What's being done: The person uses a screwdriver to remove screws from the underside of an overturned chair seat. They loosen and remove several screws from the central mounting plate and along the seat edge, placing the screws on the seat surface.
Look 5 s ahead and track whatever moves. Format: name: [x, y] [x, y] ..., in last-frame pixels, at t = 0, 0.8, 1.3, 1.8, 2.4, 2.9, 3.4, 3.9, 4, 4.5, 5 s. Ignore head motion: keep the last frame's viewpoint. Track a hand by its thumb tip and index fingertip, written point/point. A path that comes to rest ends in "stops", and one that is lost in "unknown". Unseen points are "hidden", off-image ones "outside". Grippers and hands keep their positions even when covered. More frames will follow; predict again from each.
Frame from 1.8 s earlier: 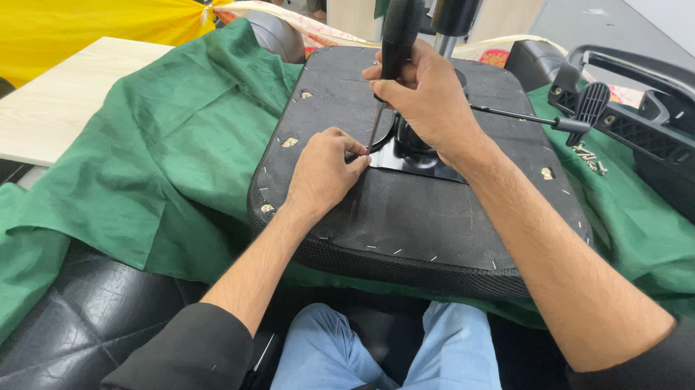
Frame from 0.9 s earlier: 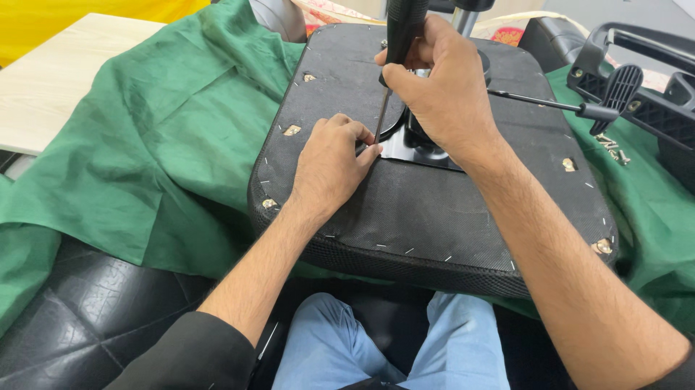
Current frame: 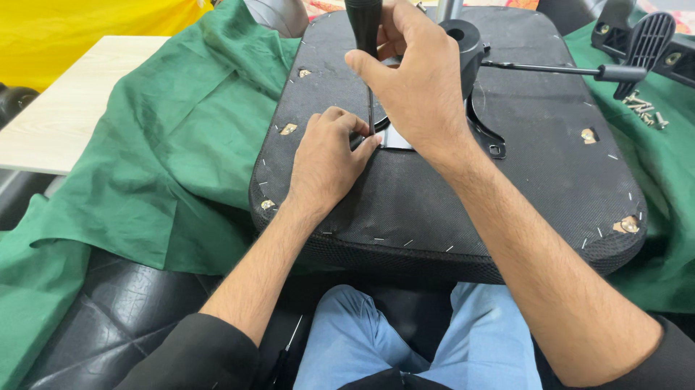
black-handled screwdriver: [366, 30] [388, 25] [379, 25] [368, 30] [374, 26] [377, 28] [378, 29] [398, 35] [393, 33] [374, 32] [404, 89]
left hand: [377, 140]/[364, 135] [372, 120]/[370, 115] [368, 119]/[370, 114] [369, 125]/[374, 117] [372, 123]/[373, 118] [374, 140]/[373, 130] [371, 122]/[377, 114] [362, 128]/[368, 116] [362, 126]/[367, 112] [368, 144]/[364, 125] [374, 143]/[360, 140]
right hand: [352, 54]/[362, 23] [355, 59]/[367, 30] [351, 61]/[373, 45] [352, 63]/[361, 39] [358, 69]/[365, 49] [362, 69]/[366, 48] [374, 73]/[364, 45] [363, 104]/[369, 94] [362, 103]/[368, 92] [363, 101]/[361, 80] [418, 131]/[412, 131]

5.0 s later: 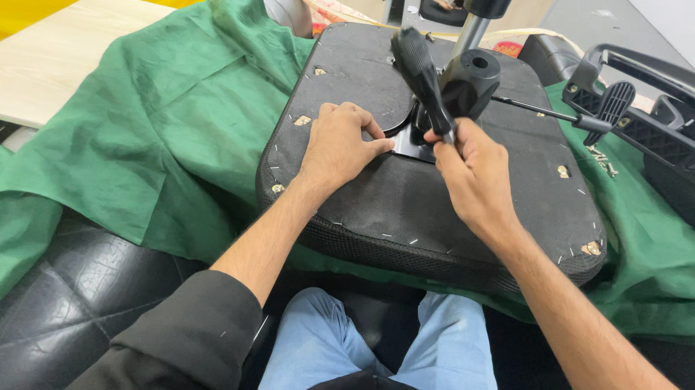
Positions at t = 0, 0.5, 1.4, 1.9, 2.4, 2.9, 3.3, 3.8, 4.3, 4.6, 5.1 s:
black-handled screwdriver: [432, 102] [427, 131] [426, 133] [425, 133] stops
left hand: [389, 148]/[375, 143] [387, 148]/[377, 145] [382, 151]/[384, 143] [383, 149]/[385, 142] [381, 150]/[385, 143] [382, 148]/[383, 138] [383, 148]/[385, 139] [387, 148]/[381, 137] [386, 146]/[382, 135] [384, 148]/[389, 140] [388, 147]/[388, 141]
right hand: [439, 142]/[432, 141] [443, 167]/[443, 149] [441, 165]/[447, 150] [442, 166]/[447, 152] stops

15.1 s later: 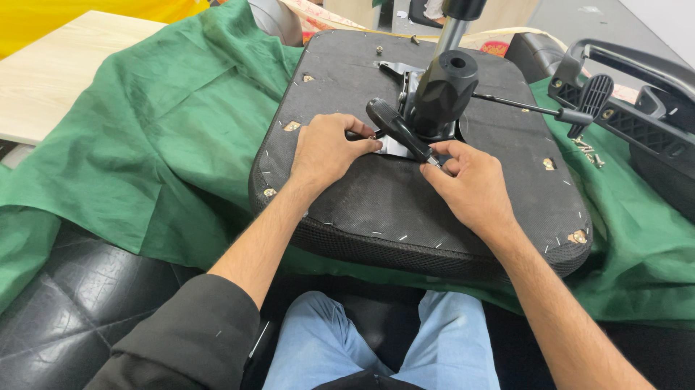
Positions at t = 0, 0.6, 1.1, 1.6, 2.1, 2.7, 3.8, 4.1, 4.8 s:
right hand: [425, 167]/[430, 154] [425, 167]/[430, 153] [425, 167]/[430, 152] [426, 167]/[430, 154] [426, 168]/[431, 154] [428, 168]/[431, 153] [435, 163]/[441, 149] stops

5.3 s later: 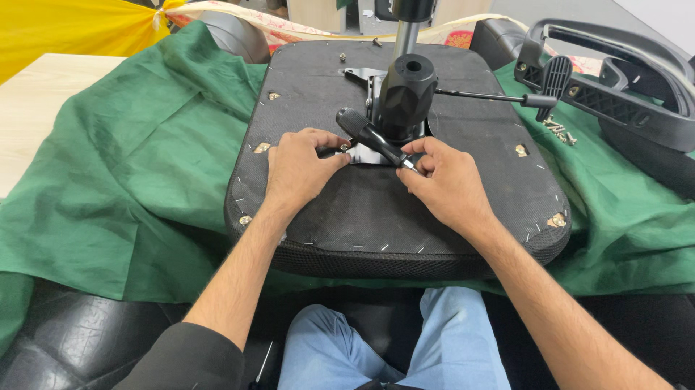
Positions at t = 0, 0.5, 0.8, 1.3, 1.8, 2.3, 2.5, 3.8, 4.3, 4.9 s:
black-handled screwdriver: [377, 143] [376, 142] [376, 142] [376, 141] [376, 142] [375, 142] [374, 142] [375, 142] [388, 119] [375, 103]
metal screw: [344, 148] [340, 148] [339, 146] [337, 144] [334, 142] [337, 146] [341, 148] [328, 130] [316, 145] [297, 169]
left hand: [350, 158]/[344, 146] [345, 157]/[339, 145] [349, 155]/[334, 152] [342, 150]/[332, 144] [340, 145]/[333, 142] [341, 152]/[341, 137] [343, 155]/[344, 139] [337, 137]/[332, 131] [326, 134]/[323, 132] [227, 213]/[225, 198]
right hand: [402, 173]/[407, 154] [401, 172]/[405, 154] [400, 171]/[405, 154] [400, 170]/[404, 154] [399, 171]/[404, 153] [399, 171]/[404, 153] [399, 170]/[403, 153] [400, 171]/[404, 153] [406, 157]/[415, 137] [378, 129]/[368, 130]

